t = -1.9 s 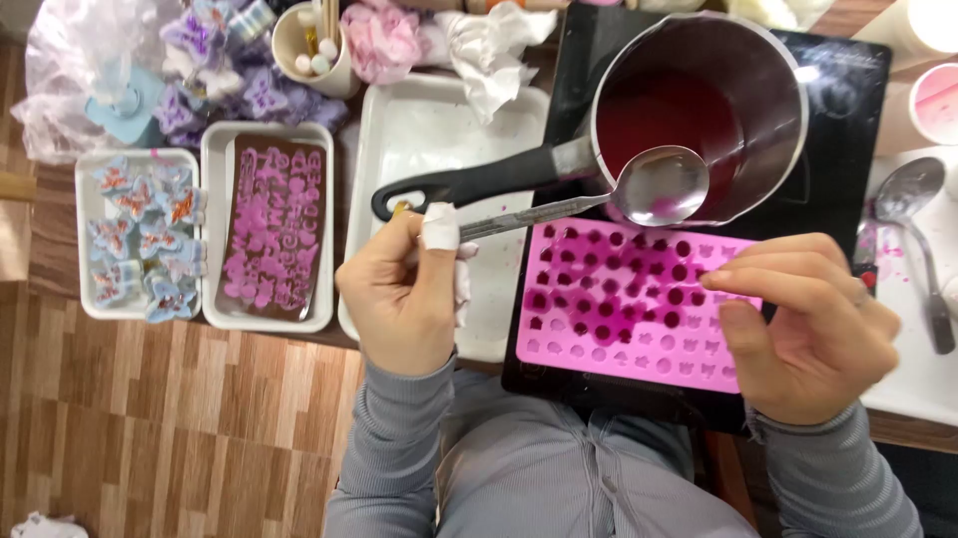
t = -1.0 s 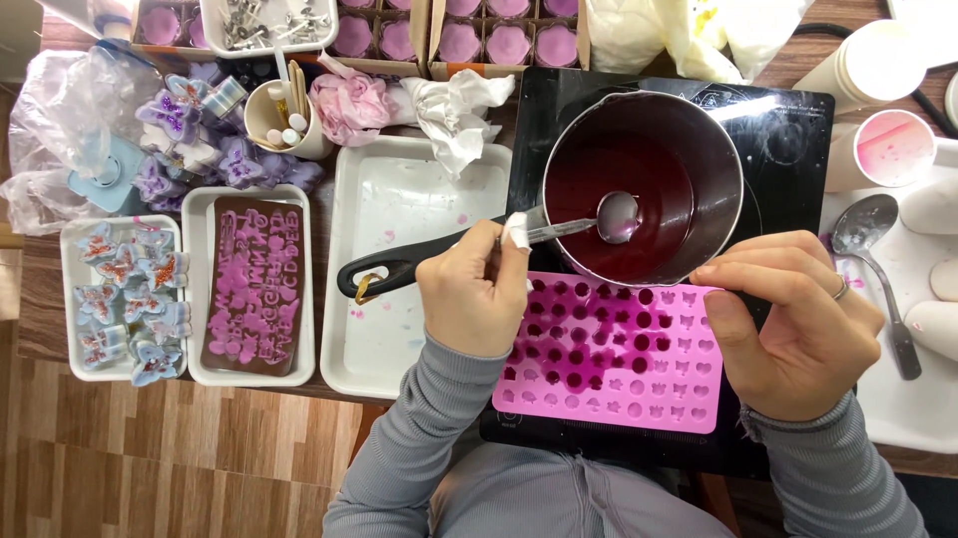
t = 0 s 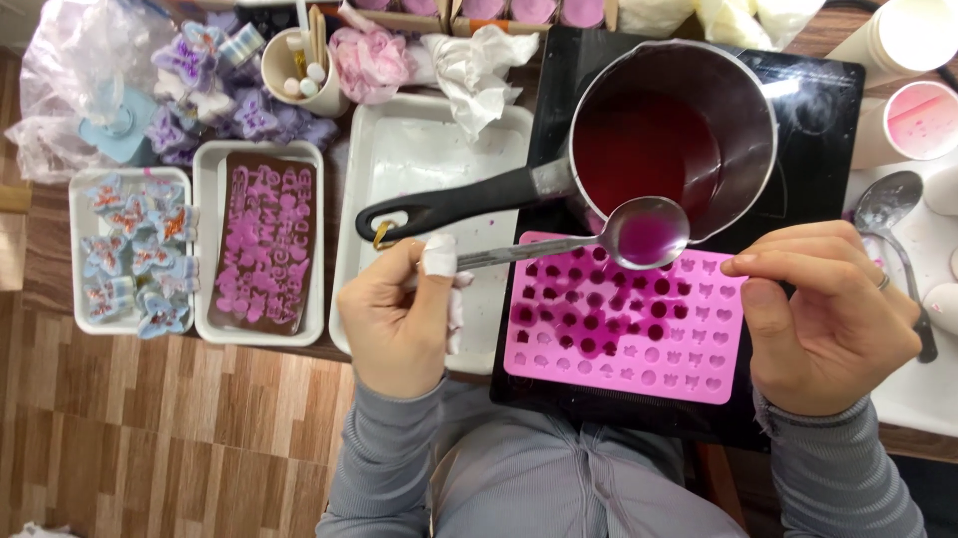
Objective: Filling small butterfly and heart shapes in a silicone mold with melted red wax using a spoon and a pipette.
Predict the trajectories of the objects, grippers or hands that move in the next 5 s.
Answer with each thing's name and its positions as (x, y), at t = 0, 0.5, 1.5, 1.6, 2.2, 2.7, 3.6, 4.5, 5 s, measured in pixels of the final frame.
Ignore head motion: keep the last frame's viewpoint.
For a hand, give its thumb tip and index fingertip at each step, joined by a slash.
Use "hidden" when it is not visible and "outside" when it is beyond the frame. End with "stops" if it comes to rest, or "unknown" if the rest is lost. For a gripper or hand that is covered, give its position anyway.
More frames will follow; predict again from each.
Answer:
metal spoon with round bowl: (584, 242) (512, 316) (499, 321) (498, 321) (498, 321) (497, 323) (499, 325) (537, 291) (578, 208)
small folded white tissue: (446, 275) (395, 348) (405, 340) (406, 340) (407, 337) (404, 339) (407, 343) (408, 321) (459, 249)
left hand: (444, 244)/(460, 278) (394, 320)/(410, 345) (408, 320)/(412, 344) (408, 320)/(413, 342) (408, 319)/(411, 337) (407, 321)/(409, 337) (412, 325)/(410, 341) (404, 291)/(423, 326) (457, 219)/(473, 261)
right hand: (749, 261)/(753, 262) (705, 284)/(706, 284) (679, 287)/(684, 284) (680, 287)/(685, 284) (681, 287)/(688, 284) (681, 290)/(688, 286) (682, 288)/(687, 285) (710, 281)/(716, 281) (757, 259)/(755, 258)

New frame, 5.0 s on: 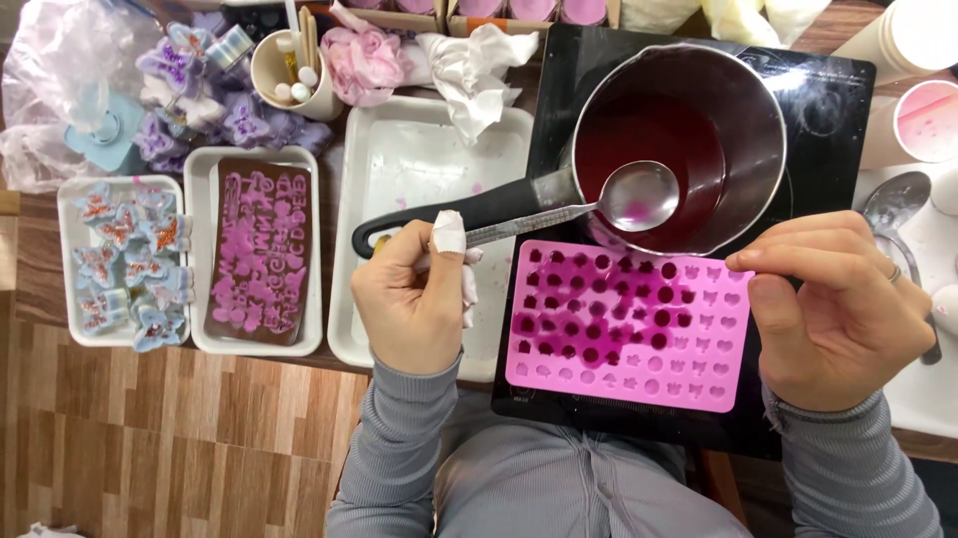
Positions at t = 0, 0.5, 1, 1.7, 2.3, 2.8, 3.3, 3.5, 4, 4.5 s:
metal spoon with round bowl: (578, 209) (589, 190) (602, 196) (634, 205) (596, 238) (540, 303) (508, 338) (498, 339) (485, 336) (482, 335)
small folded white tissue: (457, 253) (494, 226) (537, 202) (515, 232) (462, 266) (408, 328) (398, 353) (393, 353) (385, 350) (383, 346)
left hand: (454, 223)/(471, 264) (487, 205)/(493, 231) (541, 191)/(525, 224) (516, 203)/(524, 246) (462, 237)/(475, 279) (408, 299)/(422, 333) (400, 328)/(412, 356) (396, 330)/(406, 357) (389, 328)/(397, 355) (386, 325)/(393, 352)
right hand: (761, 259)/(759, 259) (755, 242)/(756, 246) (755, 242)/(757, 246) (772, 248)/(772, 248) (768, 265)/(772, 255) (730, 287)/(736, 287) (698, 309)/(702, 300) (689, 309)/(692, 299) (681, 300)/(685, 296) (590, 330)/(585, 309)

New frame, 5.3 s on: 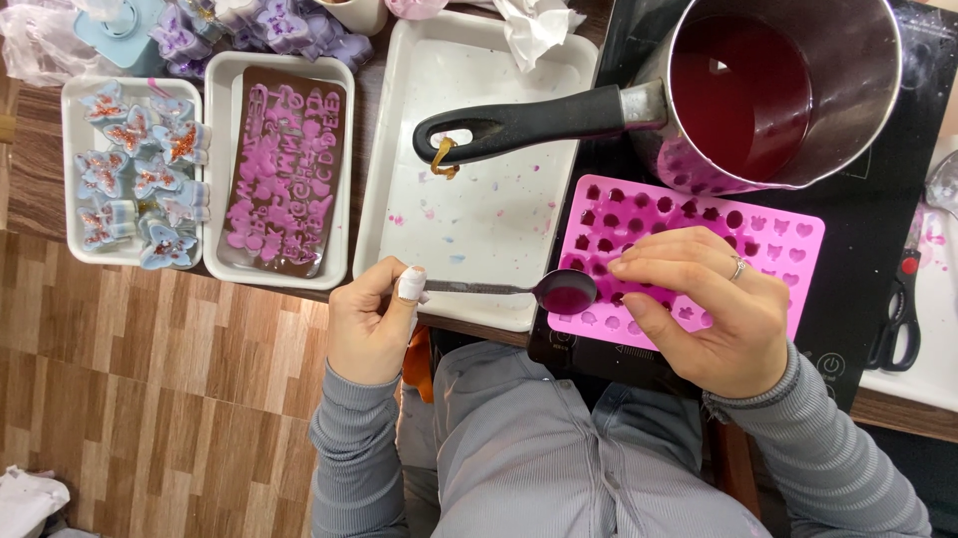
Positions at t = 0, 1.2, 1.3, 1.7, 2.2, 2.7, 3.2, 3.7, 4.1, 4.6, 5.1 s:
metal spoon with round bowl: (516, 290) (518, 288) (518, 287) (523, 290) (532, 292) (536, 292) (536, 293) (536, 290) (552, 276) (525, 270) (519, 273)
small folded white tissue: (412, 290) (412, 288) (411, 287) (419, 288) (431, 286) (436, 286) (436, 288) (436, 285) (437, 274) (418, 266) (414, 274)
left hand: (419, 269)/(422, 294) (421, 269)/(421, 295) (420, 266)/(422, 296) (425, 270)/(426, 300) (442, 269)/(437, 294) (444, 270)/(439, 292) (447, 273)/(440, 292) (444, 267)/(441, 291) (443, 253)/(449, 291) (424, 250)/(424, 283) (426, 257)/(420, 277)
right hand: (629, 293)/(629, 269) (642, 287)/(647, 266) (643, 285)/(648, 264) (648, 285)/(653, 263) (648, 283)/(653, 264) (651, 282)/(655, 263) (652, 285)/(660, 264) (652, 286)/(659, 264) (704, 268)/(711, 253) (716, 268)/(723, 256) (707, 266)/(714, 255)

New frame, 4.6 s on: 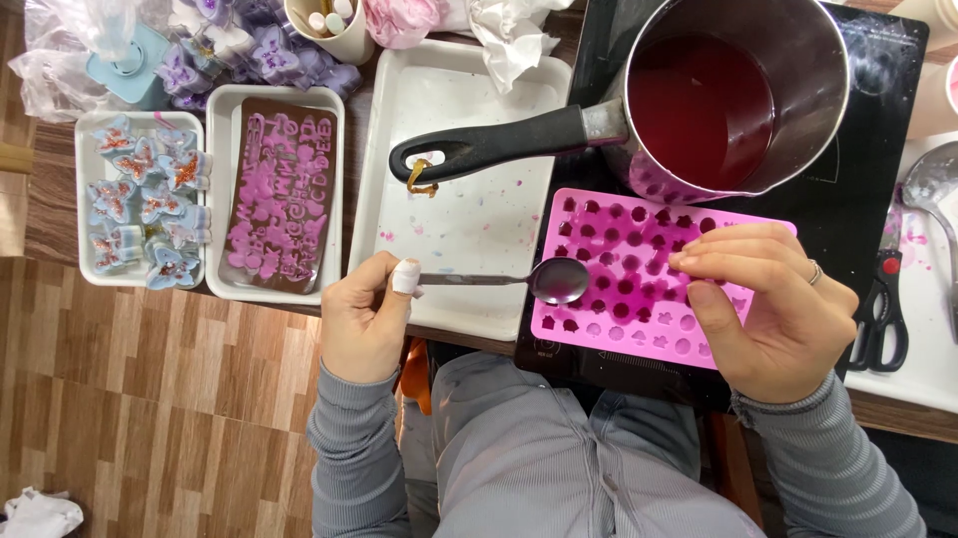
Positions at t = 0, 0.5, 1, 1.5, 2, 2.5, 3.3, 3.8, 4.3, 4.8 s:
metal spoon with round bowl: (510, 279) (505, 282) (506, 284) (512, 280) (558, 241) (619, 165) (644, 155) (667, 148) (671, 159) (639, 162)
small folded white tissue: (407, 278) (402, 285) (404, 292) (399, 285) (428, 263) (503, 195) (580, 146) (578, 168) (541, 189) (509, 196)
left hand: (412, 262)/(413, 294) (413, 269)/(409, 289) (413, 275)/(403, 294) (404, 266)/(412, 300) (427, 232)/(442, 275) (504, 166)/(515, 207) (587, 135)/(567, 182) (577, 145)/(570, 193) (542, 151)/(553, 205) (507, 161)/(518, 207)
right hand: (690, 272)/(696, 260) (682, 271)/(688, 260) (680, 273)/(685, 259) (686, 273)/(690, 261) (724, 260)/(729, 250) (760, 239)/(769, 229) (768, 224)/(776, 217) (787, 225)/(793, 218) (806, 226)/(800, 226) (805, 240)/(802, 230)

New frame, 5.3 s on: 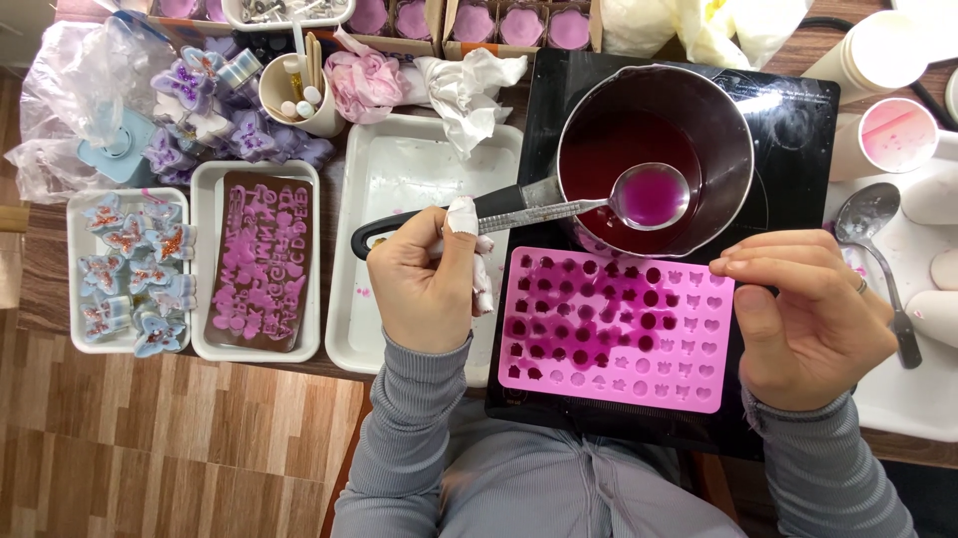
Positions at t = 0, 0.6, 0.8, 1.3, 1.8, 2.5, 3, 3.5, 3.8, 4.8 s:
metal spoon with round bowl: (590, 205) (594, 209) (596, 215) (592, 264) (593, 320) (590, 337) stops
small folded white tissue: (472, 244) (471, 242) (470, 245) (462, 286) (480, 331) (496, 335) (503, 326) (510, 322) stops
left hand: (466, 209)/(480, 252) (466, 209)/(481, 254) (466, 212)/(478, 256) (460, 257)/(475, 292) (481, 304)/(488, 338) (504, 316)/(503, 345) (509, 308)/(502, 338) (515, 309)/(506, 333) (519, 311)/(506, 334) (519, 316)/(502, 337)
right hand: (745, 274)/(740, 271) (749, 273)/(745, 263) (749, 273)/(745, 270) (765, 280)/(762, 267) (754, 293)/(753, 280) (748, 301)/(742, 289) stops

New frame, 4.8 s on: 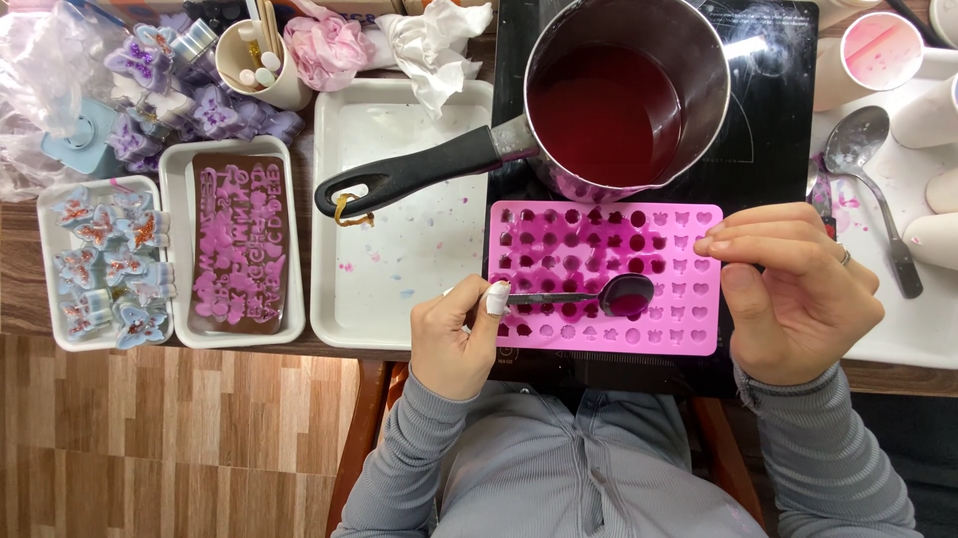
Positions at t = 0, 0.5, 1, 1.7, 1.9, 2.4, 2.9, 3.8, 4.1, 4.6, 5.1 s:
small folded white tissue: (497, 300) (499, 302) (483, 293) (481, 299) (483, 305) (494, 320) (495, 321) (501, 319) (494, 322) stops
left hand: (503, 287)/(489, 311) (505, 289)/(491, 310) (487, 278)/(485, 307) (487, 285)/(475, 307) (493, 291)/(480, 311) (501, 310)/(496, 314) (506, 312)/(499, 312) (512, 310)/(502, 310) (505, 317)/(495, 317) (505, 315)/(495, 315) (496, 312)/(491, 310)
right hand: (732, 250)/(726, 241) (717, 255)/(708, 246) (682, 267)/(683, 249) (692, 262)/(692, 250) (694, 262)/(695, 250) (697, 262)/(699, 250) (700, 263)/(700, 248) (708, 262)/(705, 246) stops

